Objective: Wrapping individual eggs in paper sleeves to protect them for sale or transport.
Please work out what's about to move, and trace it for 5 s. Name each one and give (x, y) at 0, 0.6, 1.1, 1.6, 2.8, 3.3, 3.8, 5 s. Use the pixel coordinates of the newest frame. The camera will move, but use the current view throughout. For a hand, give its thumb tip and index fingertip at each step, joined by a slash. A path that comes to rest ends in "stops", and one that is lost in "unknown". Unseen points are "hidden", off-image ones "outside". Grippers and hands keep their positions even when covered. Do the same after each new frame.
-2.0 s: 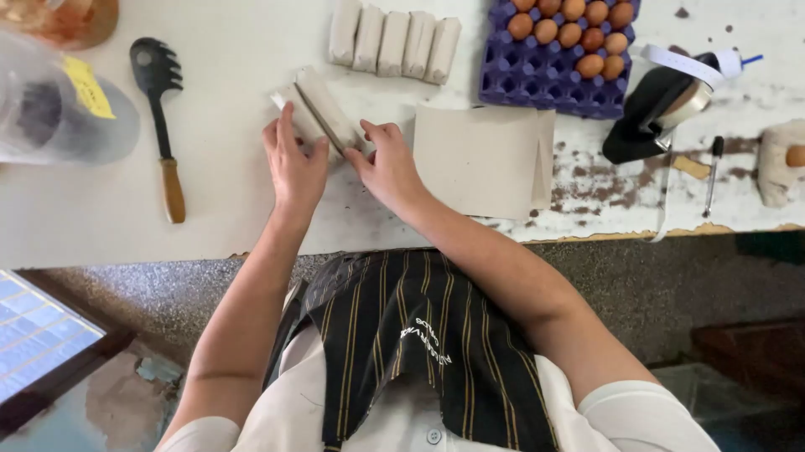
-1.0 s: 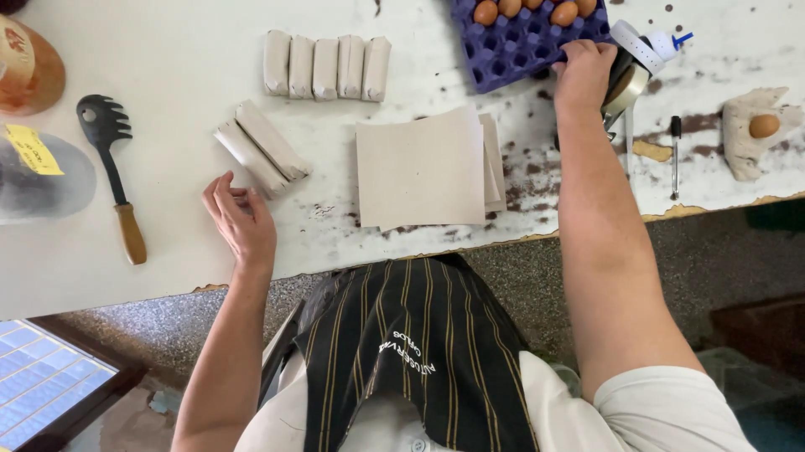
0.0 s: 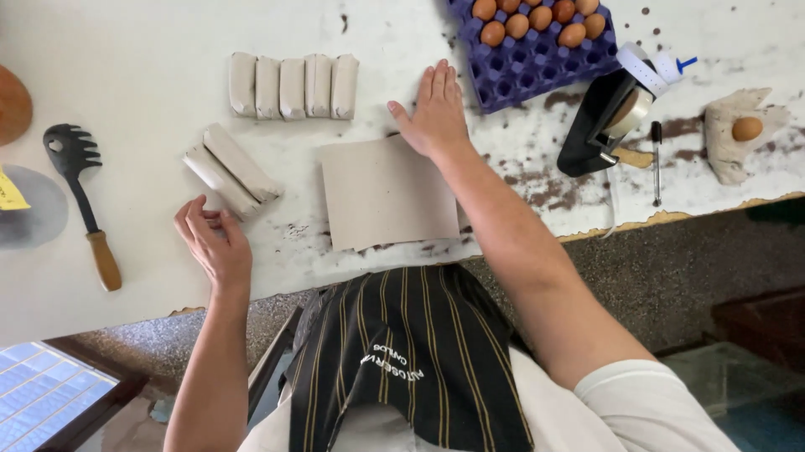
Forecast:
beige cleaning rag: (738, 138) (738, 138) (738, 138) (738, 138) (738, 138) (738, 138) (738, 138) (740, 93)
light brown egg: (746, 128) (746, 128) (746, 128) (746, 128) (746, 128) (746, 128) (746, 128) (708, 213)
left hand: (219, 213)/(206, 198) (219, 211)/(209, 197) (219, 212)/(206, 198) (228, 213)/(221, 202) (239, 226)/(236, 214) unknown
right hand: (392, 100)/(432, 66) (538, 88)/(494, 66) (558, 117)/(513, 94) (704, 204)/(693, 185) (758, 211)/(799, 205) (802, 215)/outside outside (684, 94)/(686, 99)

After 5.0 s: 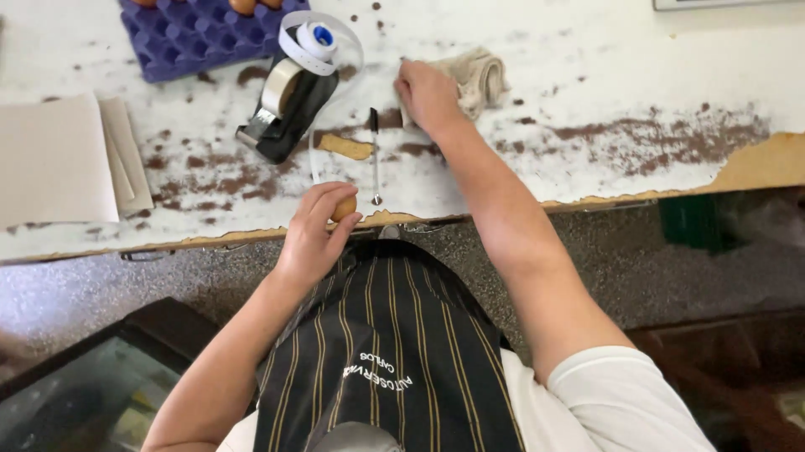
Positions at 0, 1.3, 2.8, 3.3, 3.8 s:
beige cleaning rag: (465, 83) (565, 90) (608, 69) (687, 269) (650, 171)
light brown egg: (342, 207) (312, 234) (345, 202) (336, 213) (370, 206)
left hand: (355, 214)/(355, 189) (324, 240)/(319, 216) (345, 206)/(356, 180) (337, 218)/(345, 191) (372, 208)/(386, 187)
right hand: (402, 80)/(408, 85) (550, 97)/(563, 60) (583, 91)/(573, 45) (764, 257)/(737, 263) (629, 172)/(644, 156)

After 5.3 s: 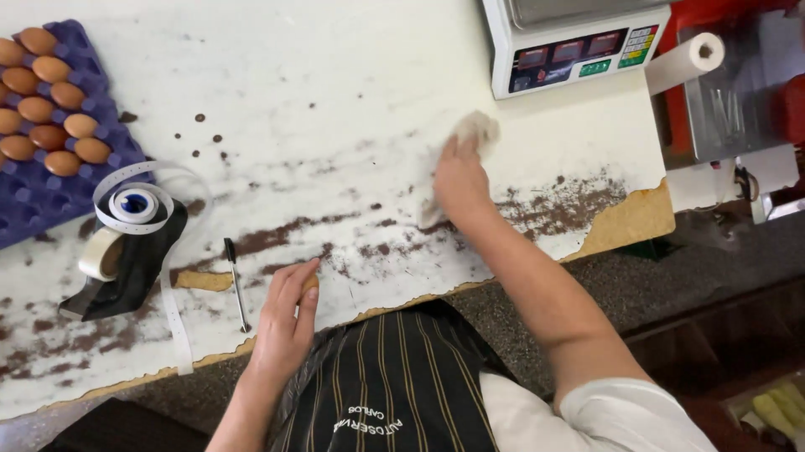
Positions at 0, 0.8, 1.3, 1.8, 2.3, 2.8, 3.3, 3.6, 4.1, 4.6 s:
beige cleaning rag: (465, 144) (418, 124) (417, 295) (552, 356) (513, 342) (380, 300) (342, 288) (345, 286) (327, 314) (295, 325)
light brown egg: (309, 284) (297, 313) (288, 280) (280, 254) (274, 282) (0, 342) outside outside outside outside
left hand: (312, 290)/(316, 259) (300, 316)/(303, 288) (294, 258)/(284, 238) (300, 254)/(266, 240) (293, 282)/(269, 270) (32, 330)/outside outside outside (103, 349)/(124, 351) (341, 284)/(338, 288)
right hand: (424, 209)/(455, 138) (409, 139)/(415, 99) (436, 278)/(447, 284) (551, 318)/(557, 314) (546, 263)/(555, 289) (422, 231)/(427, 249) (420, 233)/(410, 249) (421, 230)/(412, 244) (403, 228)/(399, 251) (354, 217)/(358, 208)

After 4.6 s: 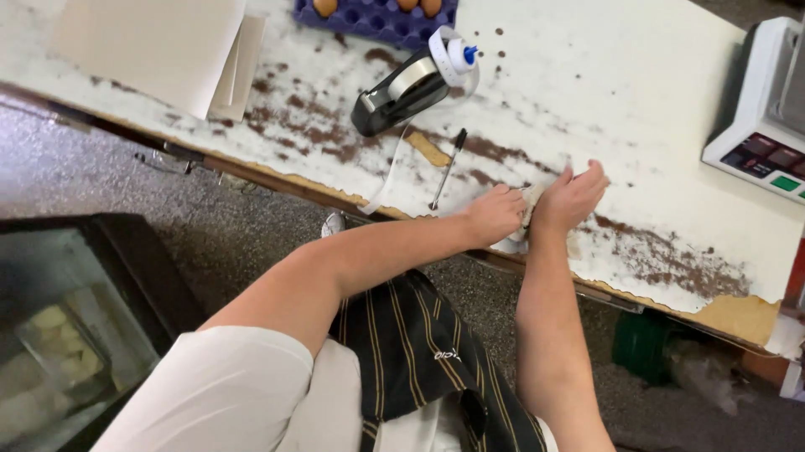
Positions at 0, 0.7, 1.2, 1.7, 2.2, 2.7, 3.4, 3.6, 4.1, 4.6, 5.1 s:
beige cleaning rag: (533, 211) (550, 241) (533, 222) (511, 198) (511, 198) (570, 249) (560, 383) (579, 364) (586, 357) (356, 294) (227, 277)
left hand: (519, 215)/(516, 216) (518, 219)/(515, 222) (418, 256)/(431, 250) (252, 202)/(270, 197) (245, 214)/(267, 206) (312, 239)/(331, 234) (315, 224)/(329, 226) (314, 233)/(328, 235) (318, 242)/(333, 243) (306, 273)/(322, 277) (228, 295)/(263, 274)
right hand: (569, 168)/(593, 160) (595, 212)/(619, 198) (603, 216)/(577, 160) (607, 240)/(606, 187) (623, 300)/(637, 280) (579, 266)/(579, 252) (588, 405)/(586, 398) (609, 385)/(606, 382) (568, 353)/(568, 356) (413, 287)/(406, 282) (176, 246)/(162, 217)

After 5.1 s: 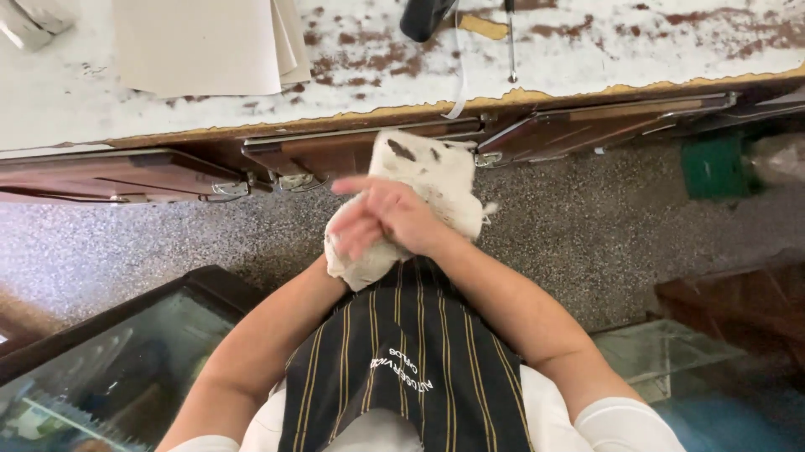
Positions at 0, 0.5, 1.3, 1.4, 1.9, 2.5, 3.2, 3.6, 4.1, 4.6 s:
beige cleaning rag: (415, 201) (362, 236) (411, 189) (437, 187) (629, 54) (604, 63) stops
gray paper sheet: (197, 45) (197, 45) (197, 45) (197, 45) (197, 45) (202, 36) (228, 10) (229, 7) outside outside
brown egg: hidden hidden hidden hidden outside outside outside outside outside (213, 44)
left hand: (410, 227)/(428, 197) (300, 262)/(311, 195) (464, 243)/(486, 202) (469, 225)/(491, 192) (341, 176)/(351, 187) (130, 74)/(139, 68) (193, 56)/(194, 38) (219, 71)/(223, 66) (213, 79)/(209, 36) (216, 80)/(188, 11)
right hand: (368, 191)/(332, 183) (399, 202)/(371, 139) (400, 199)/(446, 136) (446, 169)/(473, 125) (618, 11)/outside (252, 81)/(254, 68) (319, 52)/(315, 44) outside outside (221, 59)/(214, 19)

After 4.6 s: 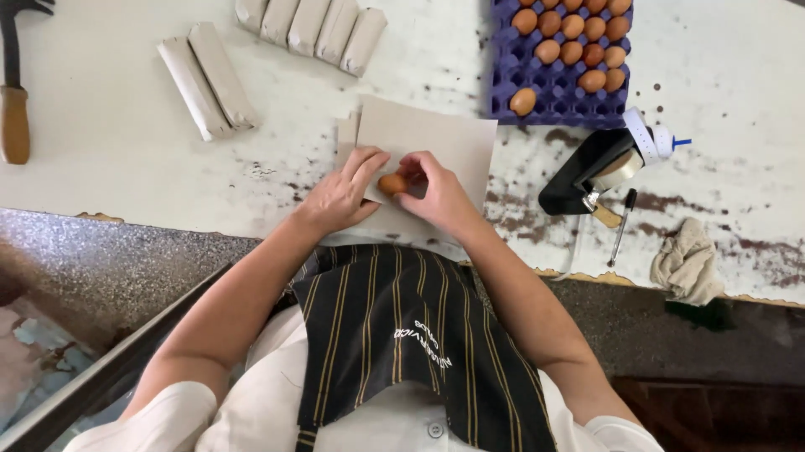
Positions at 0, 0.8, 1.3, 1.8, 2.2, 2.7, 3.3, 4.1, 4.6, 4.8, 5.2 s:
gray paper sheet: (425, 157) (425, 157) (425, 157) (425, 157) (425, 157) (417, 149) (406, 138) (409, 136) (407, 157) (409, 159) (405, 164)
brown egg: (547, 51) (542, 47) (428, 180) (419, 187) (422, 189) hidden hidden hidden hidden hidden hidden
left hand: (378, 207)/(386, 157) (389, 192)/(397, 183) (388, 198)/(396, 179) (394, 192)/(402, 180) (402, 179)/(421, 183) (397, 194)/(394, 162) outside outside outside outside outside
right hand: (395, 199)/(402, 163) (546, 39)/(555, 35) (430, 191)/(427, 166) (416, 200)/(418, 177) (418, 202)/(416, 178) (398, 197)/(390, 169) (400, 206)/(394, 179) (400, 199)/(394, 174) (404, 203)/(395, 178) stops

